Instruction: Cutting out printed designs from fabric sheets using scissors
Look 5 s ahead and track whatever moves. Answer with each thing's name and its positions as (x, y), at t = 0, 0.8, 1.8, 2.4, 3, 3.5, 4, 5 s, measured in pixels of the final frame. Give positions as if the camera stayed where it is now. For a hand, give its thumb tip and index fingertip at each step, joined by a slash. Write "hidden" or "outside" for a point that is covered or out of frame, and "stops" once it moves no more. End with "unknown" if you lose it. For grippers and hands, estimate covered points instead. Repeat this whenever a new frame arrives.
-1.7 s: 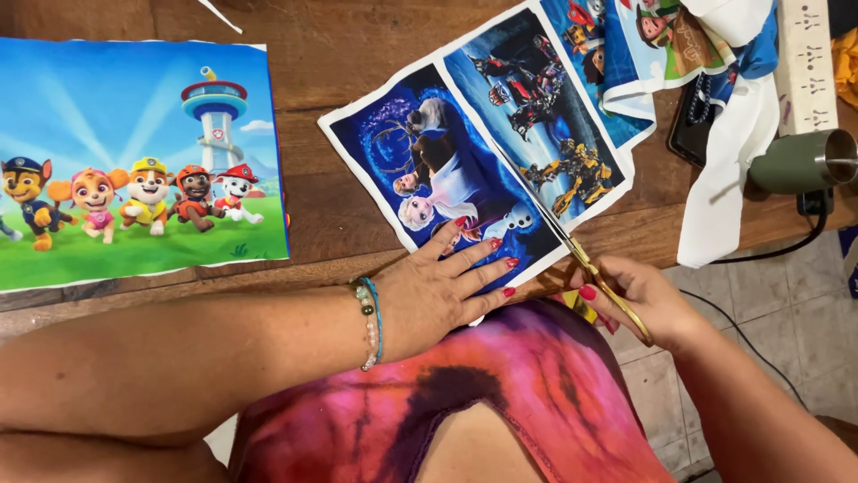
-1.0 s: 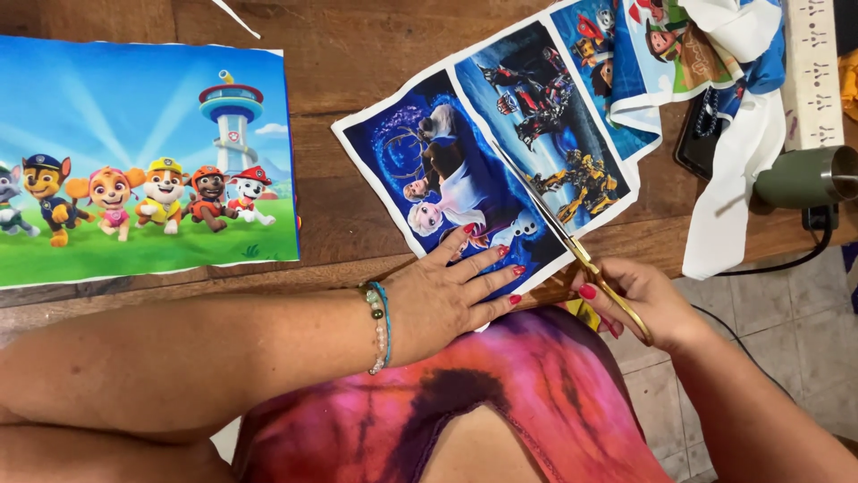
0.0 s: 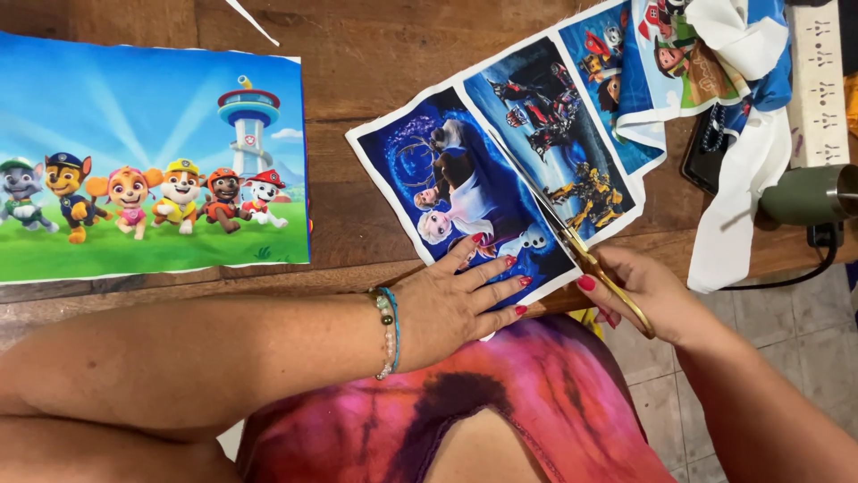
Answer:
gold-handled scissors: (576, 244) (573, 232) (564, 219) (567, 218) (586, 213) (583, 217) (576, 215) (564, 190)
Frozen print fabric panel: (463, 199) (461, 201) (462, 203) (463, 205) (503, 200) (497, 210) (488, 209) (497, 207)
left hand: (471, 327)/(515, 314) (469, 327)/(515, 314) (474, 330)/(517, 319) (470, 337)/(517, 319) (523, 87)/(490, 105) (518, 143)/(508, 119) (506, 138)/(499, 118) (511, 139)/(507, 117)
right hand: (580, 279)/(582, 287) (574, 265)/(579, 273) (567, 254)/(572, 261) (568, 255)/(576, 262) (587, 259)/(580, 256) (585, 257)/(566, 250) (583, 257)/(570, 254) (571, 232)/(561, 216)

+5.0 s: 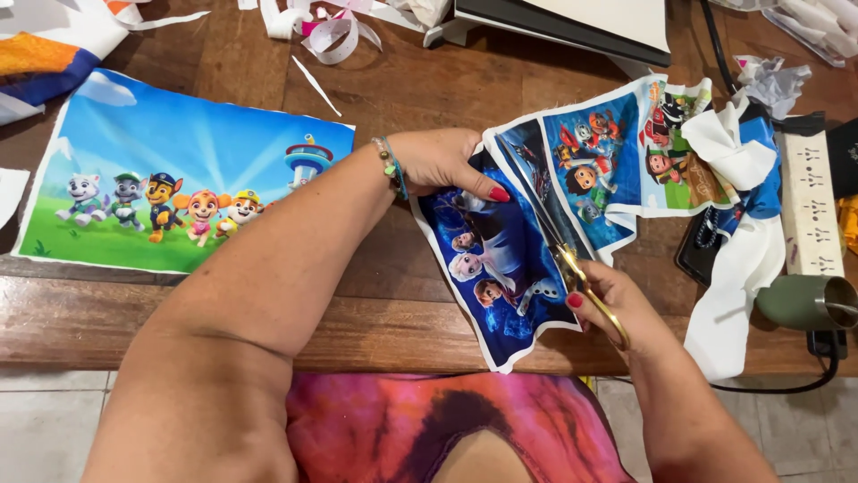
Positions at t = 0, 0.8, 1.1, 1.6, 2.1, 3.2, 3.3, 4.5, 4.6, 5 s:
gold-handled scissors: (567, 258) (561, 251) (560, 250) (556, 240) (545, 225) (532, 212) (532, 209) (679, 147) (673, 173) (645, 313)
Frozen print fabric panel: (499, 258) (493, 256) (493, 256) (490, 257) (489, 258) (482, 261) (482, 261) (460, 257) (465, 266) (491, 291)
fabric sheet with Transformers and Paw Patrol prints: (599, 174) (599, 174) (599, 174) (599, 174) (599, 174) (599, 174) (599, 174) (636, 173) (643, 178) (638, 206)
left hand: (516, 202)/(516, 185) (514, 202)/(511, 184) (517, 204)/(508, 189) (525, 209)/(501, 200) (524, 216)/(493, 205) (521, 216)/(484, 212) (521, 220)/(483, 214) (479, 375)/(499, 332) (470, 371)/(494, 344) (418, 373)/(457, 335)
right hand: (569, 296)/(563, 282) (561, 290)/(560, 280) (558, 291)/(558, 281) (551, 282)/(553, 274) (543, 267)/(548, 262) (531, 254)/(532, 242) (531, 250)/(532, 240) (664, 163)/(693, 139) (659, 187)/(667, 167) (657, 363)/(664, 325)

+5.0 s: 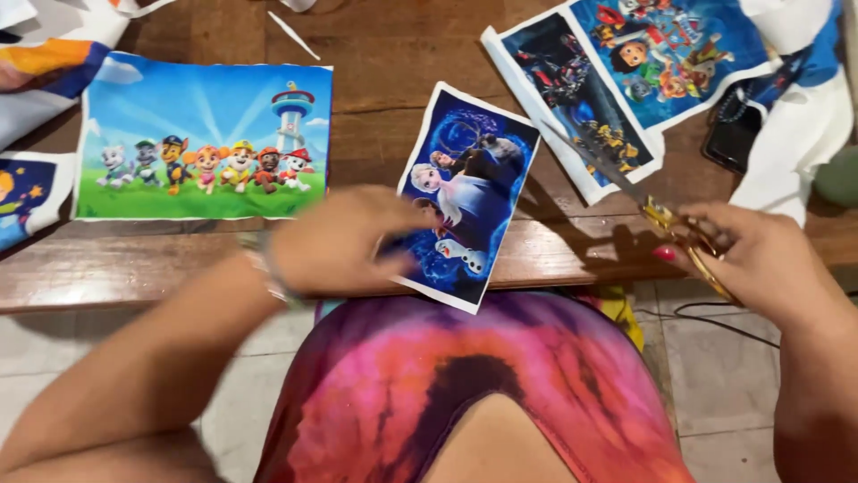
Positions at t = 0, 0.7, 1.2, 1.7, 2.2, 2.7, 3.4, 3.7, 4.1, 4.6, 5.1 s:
gold-handled scissors: (650, 208) (646, 299) (635, 316) (621, 298) (614, 291) (612, 275) (601, 273) (599, 269) (598, 269) (573, 167) (490, 99)
Frozen print fabric panel: (464, 196) (415, 224) (421, 215) (420, 211) (419, 208) (422, 209) (422, 209) (422, 208) (423, 207) (399, 136) (349, 134)
left hand: (402, 281)/(437, 243) (383, 281)/(412, 251) (468, 269)/(492, 209) (449, 273)/(480, 212) (453, 274)/(484, 211) (455, 275)/(486, 212) (456, 276)/(485, 213) (455, 275)/(486, 212) (465, 226)/(476, 161) (409, 61)/(404, 53) (371, 62)/(367, 42)
right hand: (666, 257)/(675, 217) (673, 347)/(653, 315) (669, 342)/(677, 298) (640, 330)/(652, 287) (628, 335)/(634, 302) (619, 315)/(610, 304) (606, 311)/(606, 301) (604, 309)/(605, 305) (602, 308)/(602, 308) (574, 208)/(582, 205) (500, 136)/(503, 141)

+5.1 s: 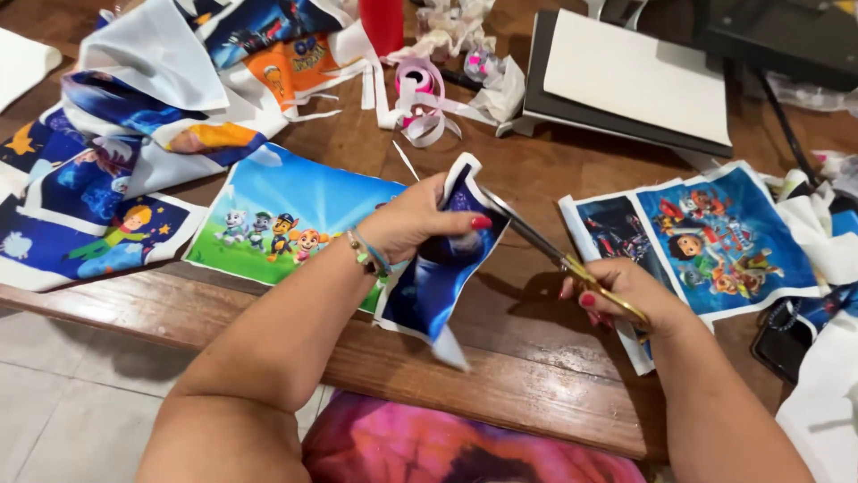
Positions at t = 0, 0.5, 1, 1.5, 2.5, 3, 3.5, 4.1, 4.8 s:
gold-handled scissors: (568, 263) (565, 271) (559, 288) (556, 285) (554, 277) (559, 278) (560, 274) (554, 276) (551, 277)
Frozen print fabric panel: (442, 262) (443, 273) (447, 291) (442, 289) (440, 285) stops
left hand: (481, 215)/(478, 195) (489, 223)/(478, 216) (500, 248)/(501, 240) (493, 242)/(497, 233) (500, 235)/(493, 225) (496, 230)/(490, 221) (488, 212)/(482, 204) (497, 227)/(489, 218) (497, 227)/(487, 218)
right hand: (573, 298)/(572, 300) (573, 306)/(572, 299) (564, 326)/(559, 299) (564, 322)/(560, 305) (557, 316)/(556, 302) (562, 316)/(560, 301) (562, 313)/(562, 301) (557, 318)/(557, 299) (554, 317)/(556, 295)

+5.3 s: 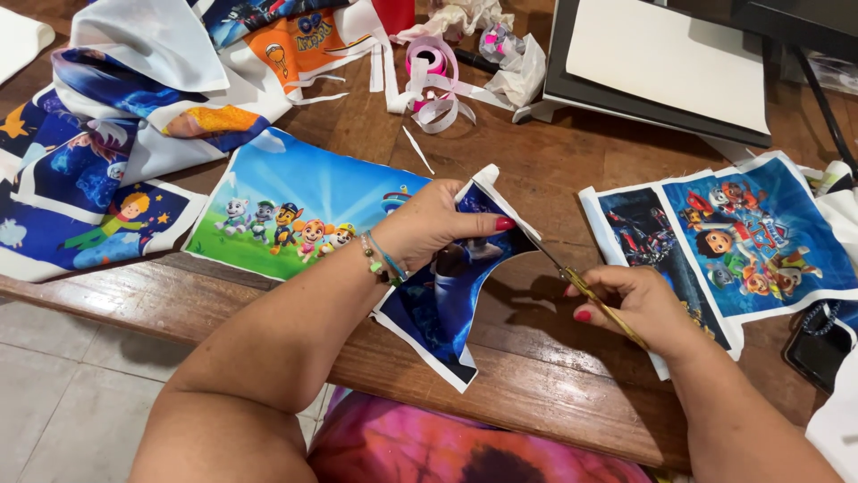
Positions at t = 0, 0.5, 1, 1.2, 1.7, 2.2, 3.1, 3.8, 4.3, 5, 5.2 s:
Frozen print fabric panel: (445, 282) (451, 281) (451, 278) (455, 283) (453, 286) (458, 285) (458, 290) (457, 292) (460, 294) (466, 295) (467, 295)
thin white fabric trimming: hidden hidden hidden hidden hidden hidden hidden (516, 220) (535, 245) (527, 218) (527, 217)
left hand: (515, 223)/(502, 215) (512, 219)/(503, 213) (511, 214)/(502, 207) (520, 222)/(510, 216) (521, 226)/(510, 221) (513, 216)/(507, 207) (521, 232)/(517, 222) (523, 242)/(514, 235) (529, 245)/(512, 243) (514, 221)/(516, 233) (513, 222)/(516, 234)

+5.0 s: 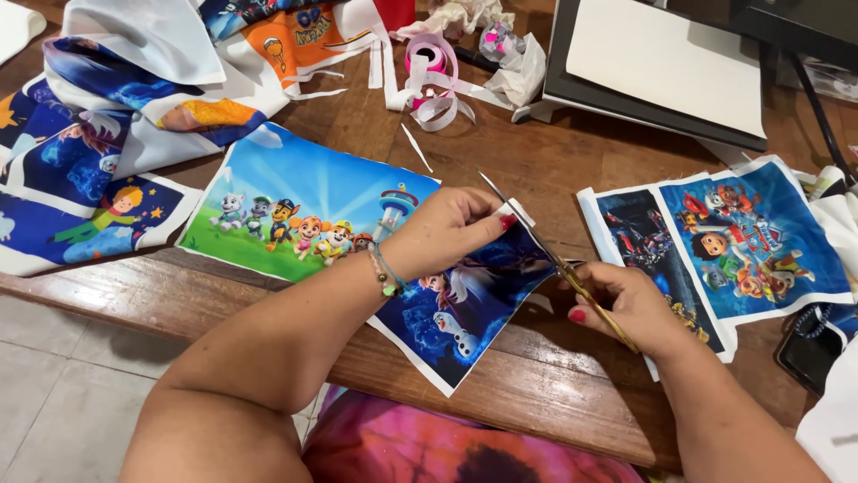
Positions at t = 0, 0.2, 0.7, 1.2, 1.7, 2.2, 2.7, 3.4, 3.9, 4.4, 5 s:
gold-handled scissors: (562, 267) (562, 267) (562, 267) (560, 269) (568, 256) (594, 224) (586, 218) (619, 212) (643, 203) (629, 213) outside
Frozen print fabric panel: (463, 295) (463, 295) (462, 295) (460, 302) (465, 308) (482, 318) (477, 301) (479, 298) (501, 301) (505, 267) (490, 279)
thin white fabric trimming: (524, 219) (524, 218) (519, 215) (522, 224) (516, 232) (538, 262) hidden hidden hidden hidden hidden
left hand: (511, 222)/(512, 234) (510, 222)/(513, 235) (500, 219)/(499, 236) (509, 235)/(501, 255) (514, 254)/(517, 263) (525, 269)/(528, 238) (450, 104)/(445, 103) (467, 257)/(475, 249) (538, 276)/(547, 233) (522, 354)/(551, 320) (544, 361)/(566, 339)
right hand: (560, 313)/(566, 292) (559, 311)/(566, 289) (563, 309)/(569, 293) (560, 311)/(567, 297) (565, 297)/(577, 281) (583, 262)/(588, 257) (579, 258)/(587, 251) (594, 246)/(598, 234) (623, 237)/(621, 236) (614, 245)/(629, 232) outside

